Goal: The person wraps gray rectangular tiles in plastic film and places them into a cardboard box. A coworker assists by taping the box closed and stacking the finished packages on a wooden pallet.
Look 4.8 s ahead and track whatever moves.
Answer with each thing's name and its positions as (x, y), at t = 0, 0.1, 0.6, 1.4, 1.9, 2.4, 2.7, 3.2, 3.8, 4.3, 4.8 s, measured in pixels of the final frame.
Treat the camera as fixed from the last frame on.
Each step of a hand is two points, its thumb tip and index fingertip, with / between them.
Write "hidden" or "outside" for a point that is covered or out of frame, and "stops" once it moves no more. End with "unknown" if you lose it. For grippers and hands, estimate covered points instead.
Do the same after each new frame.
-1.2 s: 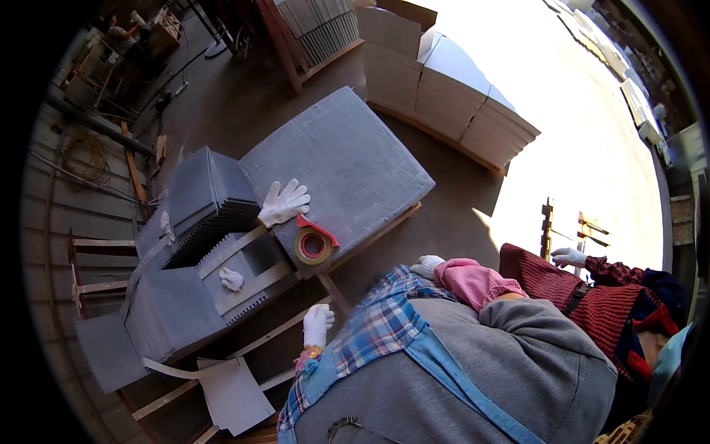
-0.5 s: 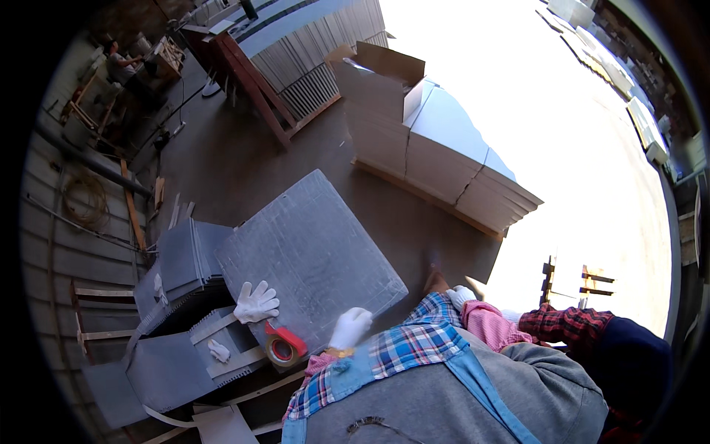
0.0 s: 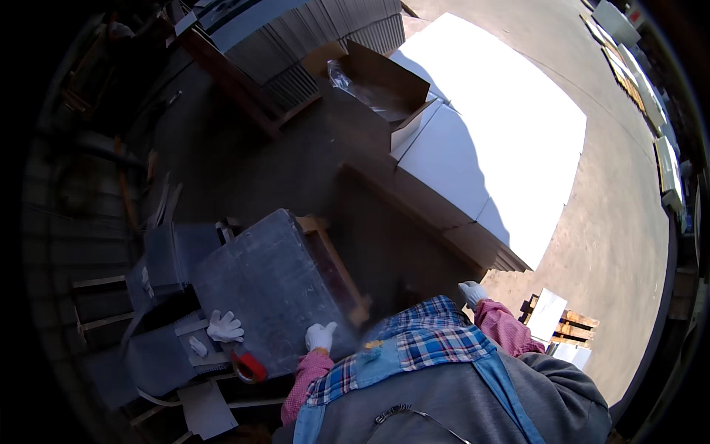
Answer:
left hand: (335, 324)/(327, 331) (336, 323)/(327, 330) (339, 322)/(335, 330) (333, 309)/(341, 318) (216, 194)/(231, 203) (198, 217)/(208, 218) (182, 227)/(192, 229) (199, 202)/(206, 194) (180, 209)/(189, 204) (176, 221)/(186, 222) (172, 231)/(180, 230)
right hand: (458, 283)/(460, 285) (454, 281)/(457, 282) (389, 219)/(388, 214) (300, 148)/(300, 149) (233, 147)/(237, 145) (191, 166)/(184, 166) (178, 185)/(171, 189) (168, 231)/(160, 237) (168, 233)/(163, 242) (150, 234)/(147, 238) (146, 235)/(153, 234)

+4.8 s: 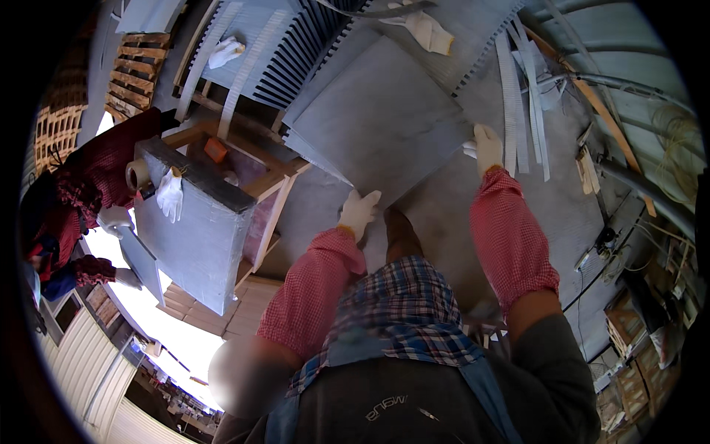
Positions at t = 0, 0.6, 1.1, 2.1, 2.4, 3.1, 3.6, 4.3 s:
gray square tile: (384, 119) (379, 121) (383, 139) (389, 148) (357, 173) (232, 221) (214, 211) (242, 170)
left hand: (377, 194)/(372, 193) (378, 194)/(376, 197) (353, 191)/(360, 199) (343, 182)/(351, 194) (315, 227)/(329, 223) (230, 276)/(254, 267) (211, 265)/(231, 265) (214, 305)/(223, 305)
right hand: (477, 125)/(473, 125) (476, 125)/(469, 132) (478, 143)/(467, 154) (445, 110)/(438, 117) (434, 152)/(421, 152) (239, 238)/(247, 223) (224, 203)/(236, 194) (238, 161)/(262, 150)

